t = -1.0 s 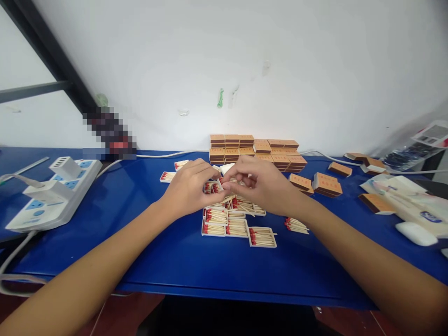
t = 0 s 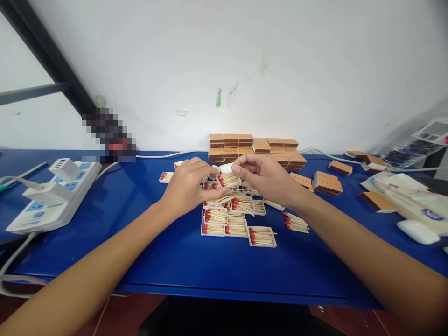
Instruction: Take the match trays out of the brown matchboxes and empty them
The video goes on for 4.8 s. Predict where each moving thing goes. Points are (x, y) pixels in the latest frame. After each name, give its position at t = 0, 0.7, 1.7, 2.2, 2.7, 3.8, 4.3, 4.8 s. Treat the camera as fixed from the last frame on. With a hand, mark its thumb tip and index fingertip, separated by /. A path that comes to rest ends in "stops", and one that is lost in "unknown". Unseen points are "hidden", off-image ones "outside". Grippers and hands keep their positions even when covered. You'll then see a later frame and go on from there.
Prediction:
white tray of matches: (228, 179) (225, 173) (224, 173) (224, 172) (223, 173) (220, 167) stops
small bunch of red-tipped matches: hidden hidden hidden hidden hidden (230, 196) (253, 175) (252, 163)
left hand: (229, 189)/(218, 180) (224, 182)/(215, 175) (222, 181)/(214, 174) (223, 181)/(214, 174) (223, 181)/(215, 174) (220, 175)/(211, 169) stops
right hand: (230, 167)/(233, 174) (239, 187)/(245, 187) (246, 210)/(242, 195) (243, 213)/(251, 200) (248, 200)/(248, 200) (230, 195)/(231, 199) (254, 173)/(259, 178) (256, 159)/(257, 167)

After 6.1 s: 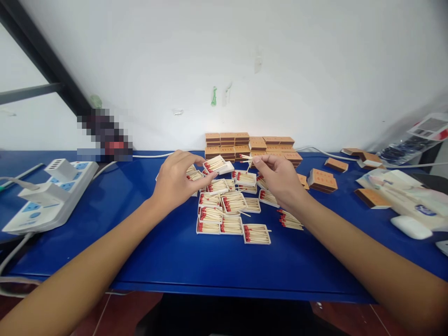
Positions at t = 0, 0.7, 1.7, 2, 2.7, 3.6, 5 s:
white tray of matches: (214, 164) (214, 166) (214, 166) (214, 165) (215, 166) (216, 166) (200, 160)
small bunch of red-tipped matches: (247, 161) (251, 167) (245, 175) (243, 175) (243, 174) hidden hidden
left hand: (214, 173)/(206, 167) (214, 174)/(206, 167) (214, 174)/(206, 167) (214, 174)/(207, 167) (215, 174)/(207, 168) (215, 175)/(208, 168) (200, 166)/(193, 162)
right hand: (250, 156)/(250, 164) (256, 162)/(258, 170) (252, 174)/(254, 178) (251, 174)/(252, 179) (253, 170)/(255, 175) (248, 173)/(251, 178) (243, 185)/(240, 175)

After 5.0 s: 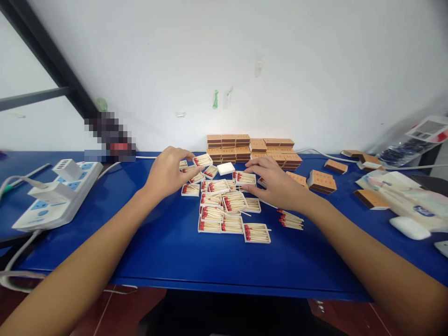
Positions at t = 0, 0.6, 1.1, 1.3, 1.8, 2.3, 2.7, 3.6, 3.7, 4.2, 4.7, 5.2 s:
white tray of matches: (203, 161) (162, 183) (157, 199) (157, 199) (157, 199) (157, 199) (157, 199) (157, 199) (157, 199) (157, 199) hidden hidden
white tray of matches: (244, 178) (245, 172) (176, 212) (182, 212) stops
white tray of matches: (218, 187) (218, 187) (219, 187) (219, 187) (220, 187) (210, 174) (199, 165) (199, 169) (199, 168) (200, 169) stops
white tray of matches: (234, 202) (234, 202) (234, 202) (235, 202) (235, 202) (315, 203) (334, 221) (325, 220) stops
left hand: (202, 167)/(195, 162) (162, 188)/(155, 185) (166, 180)/(161, 174) (200, 168)/(195, 167) (217, 194)/(216, 186) (208, 182)/(206, 175) (195, 171)/(195, 165) (198, 174)/(195, 167) (198, 174)/(196, 167) (199, 175)/(195, 168) (201, 175)/(197, 170) (202, 176)/(199, 171)
right hand: (244, 186)/(241, 176) (241, 181)/(241, 171) (176, 221)/(181, 208) (204, 205)/(204, 190) (238, 212)/(235, 200) (314, 209)/(313, 199) (319, 211)/(317, 205) (224, 194)/(224, 200) (226, 194)/(225, 199) (237, 185)/(241, 191) (252, 173)/(255, 177) (261, 174)/(257, 177)

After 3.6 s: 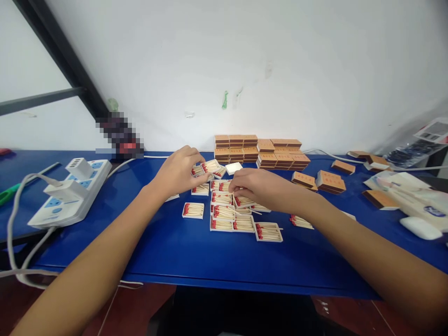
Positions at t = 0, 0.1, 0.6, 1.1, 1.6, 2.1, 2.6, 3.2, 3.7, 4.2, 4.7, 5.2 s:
single matchstick: (256, 212) (256, 212) (256, 212) (256, 212) (256, 212) (256, 212) (256, 212) (256, 212) (256, 212) (256, 212) (256, 211) (270, 198)
right hand: (235, 192)/(234, 199) (236, 192)/(235, 198) (248, 183)/(251, 190) (262, 172)/(264, 176) (270, 173)/(265, 176) (259, 175)/(259, 181) (258, 175)/(255, 179) (257, 181)/(258, 185) (274, 192)/(281, 191) (268, 193)/(278, 193) (259, 218)/(272, 219) (273, 206)/(282, 205)

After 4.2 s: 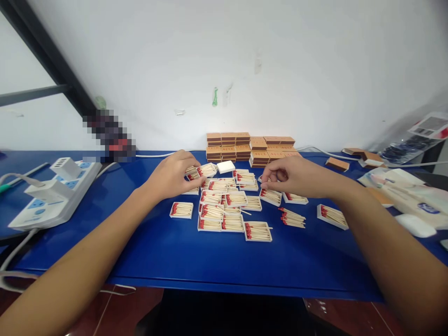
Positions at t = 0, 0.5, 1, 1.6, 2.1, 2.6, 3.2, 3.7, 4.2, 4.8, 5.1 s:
single matchstick: (246, 212) (245, 210) (260, 197) hidden hidden hidden hidden hidden hidden hidden hidden
right hand: (257, 191)/(267, 191) (246, 218)/(260, 219) (262, 205)/(272, 204) (269, 230)/(277, 231) (226, 215)/(241, 222) (223, 211)/(230, 215) (226, 192)/(227, 197) (236, 182)/(237, 187) (240, 185)/(242, 188) (251, 181)/(255, 185) (251, 184)/(255, 187)

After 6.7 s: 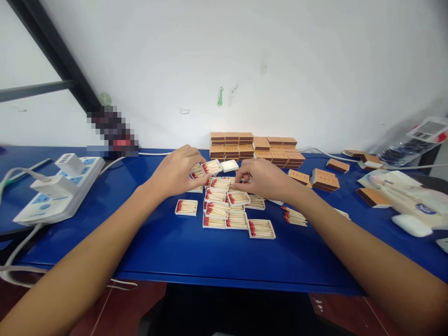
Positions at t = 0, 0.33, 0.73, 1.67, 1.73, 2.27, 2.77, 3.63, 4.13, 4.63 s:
white tray of matches: (211, 167) (212, 168) (211, 167) (212, 167) (211, 168) (210, 167) (206, 163) (206, 164) (205, 160) (210, 164)
empty white match tray: (230, 165) (230, 165) (230, 165) (230, 165) (230, 165) (230, 165) (230, 165) (289, 142) (329, 145) (325, 158)
left hand: (209, 174)/(206, 167) (209, 175)/(206, 167) (209, 174)/(206, 167) (210, 174)/(206, 166) (209, 174)/(205, 167) (208, 173)/(206, 165) (203, 169)/(202, 161) (204, 169)/(202, 162) (202, 165)/(202, 159) (208, 170)/(207, 162)
right hand: (231, 186)/(240, 188) (233, 183)/(240, 189) (234, 181)/(239, 188) (236, 180)/(235, 184) (235, 180)/(235, 185) (230, 178)/(230, 183) (247, 168)/(242, 172) (285, 148)/(285, 136) (325, 151)/(325, 141) (321, 158)/(322, 156)

